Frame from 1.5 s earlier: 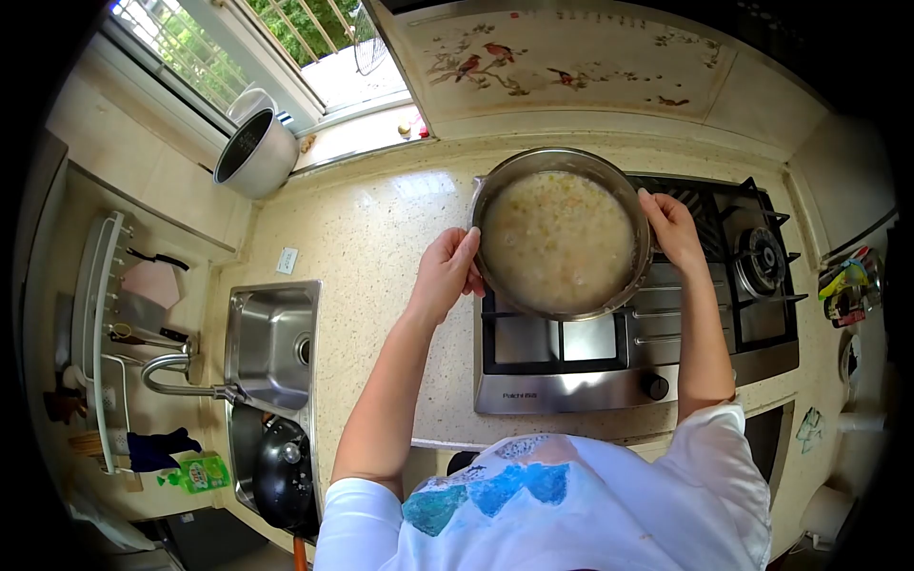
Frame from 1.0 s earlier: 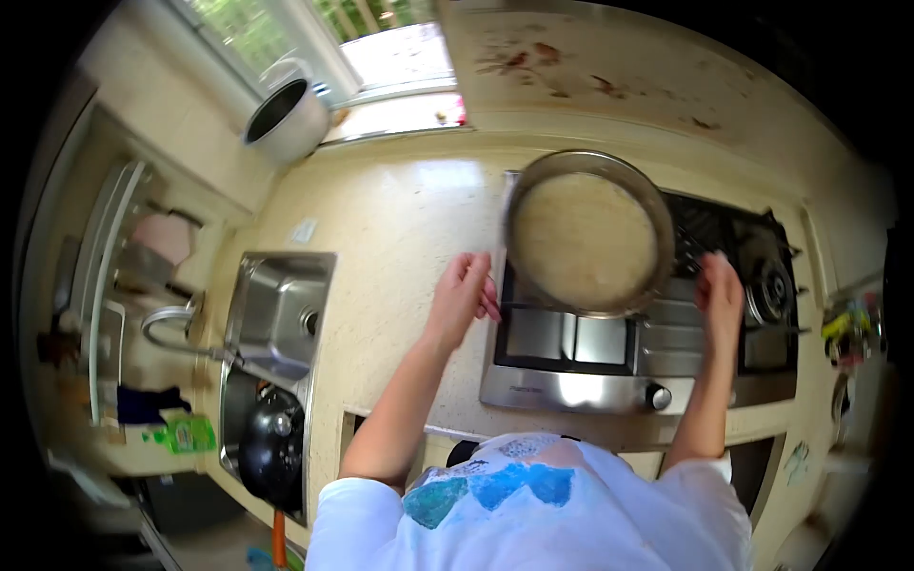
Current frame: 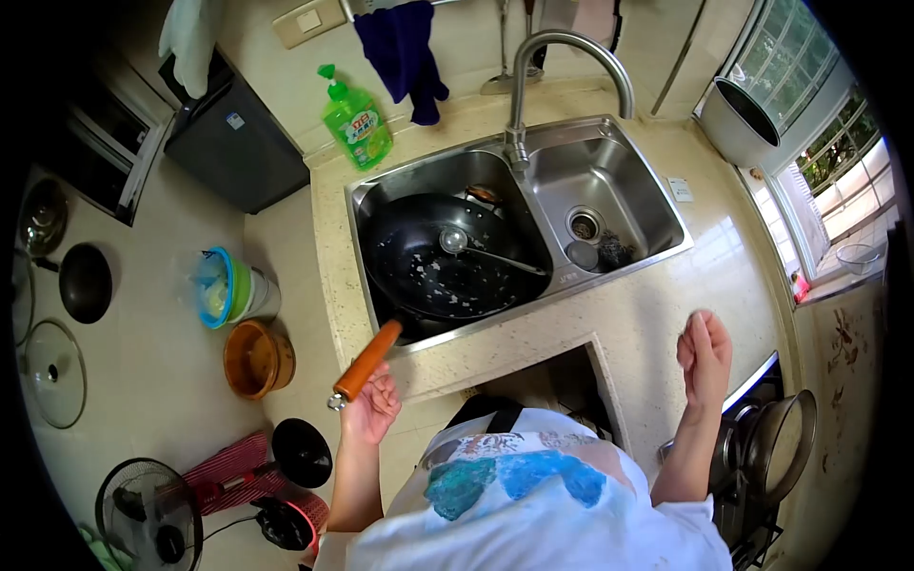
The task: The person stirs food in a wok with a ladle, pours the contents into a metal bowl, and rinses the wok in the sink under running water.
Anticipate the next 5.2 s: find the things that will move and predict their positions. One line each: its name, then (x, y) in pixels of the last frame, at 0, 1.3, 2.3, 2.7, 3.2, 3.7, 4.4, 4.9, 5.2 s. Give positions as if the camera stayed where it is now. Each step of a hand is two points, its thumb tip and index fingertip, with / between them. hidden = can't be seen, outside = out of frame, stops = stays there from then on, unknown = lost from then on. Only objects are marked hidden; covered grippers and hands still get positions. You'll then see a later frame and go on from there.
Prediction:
curved steel faucet spout: (568, 40) (568, 40) (544, 55) (484, 44) (488, 54) stops
left hand: (352, 364)/(383, 369) (573, 96)/(562, 92) (590, 96)/(579, 102) (487, 87)/(471, 92) (488, 106)/(477, 114) stops
right hand: (697, 317)/(690, 327) (506, 161)/(524, 158) (514, 151)/(527, 157) (507, 153)/(526, 160) (505, 161)/(525, 175) (503, 159)/(528, 176) (505, 157)/(519, 178) (503, 153)/(522, 171) (506, 151)/(529, 166)

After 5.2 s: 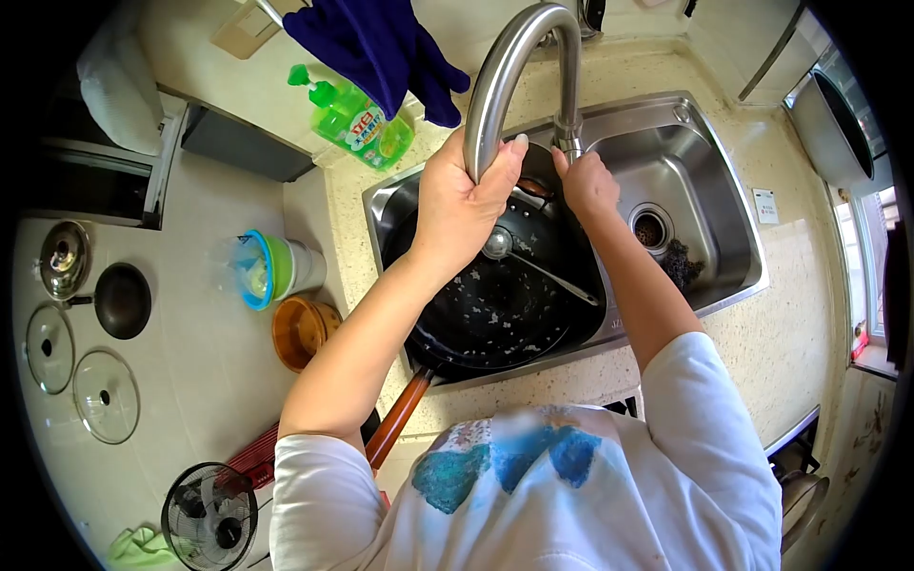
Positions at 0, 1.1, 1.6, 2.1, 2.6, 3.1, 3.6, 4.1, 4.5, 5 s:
curved steel faucet spout: (517, 40) (484, 129) (483, 116) stops
metal ladle: (537, 268) (537, 268) (526, 272) (514, 303) (507, 296) (503, 283) (503, 286) (500, 290) stops
left hand: (524, 147)/(505, 159) (503, 195)/(483, 162) (486, 229)/(467, 180) (520, 267)/(507, 281) (512, 274)/(514, 276) (511, 276)/(511, 277) (511, 274)/(511, 272) (511, 273)/(511, 270) stops
right hand: (555, 152)/(586, 169) (547, 163)/(582, 176) (554, 287)/(554, 283) (516, 304)/(524, 315) (548, 164)/(577, 179) (553, 164)/(570, 176) (556, 166)/(573, 174) (554, 166)/(573, 177) (619, 208)/(634, 212) (669, 274)/(671, 262)

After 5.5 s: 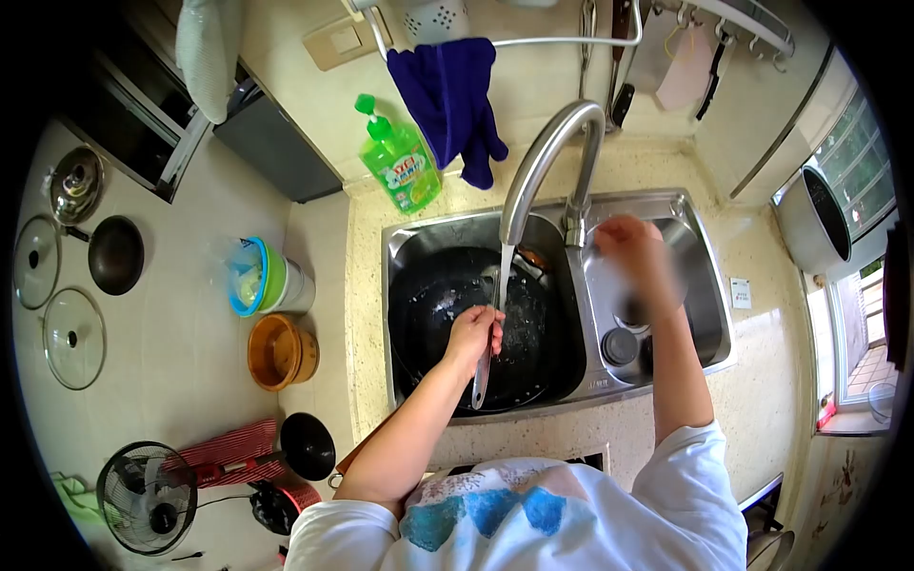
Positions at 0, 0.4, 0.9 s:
metal ladle: (487, 340) (489, 336) (496, 358)
left hand: (493, 307)/(501, 317) (496, 323)/(499, 315) (515, 341)/(517, 340)
right hand: (600, 239)/(605, 231) (569, 289)/(574, 285) (640, 345)/(646, 340)

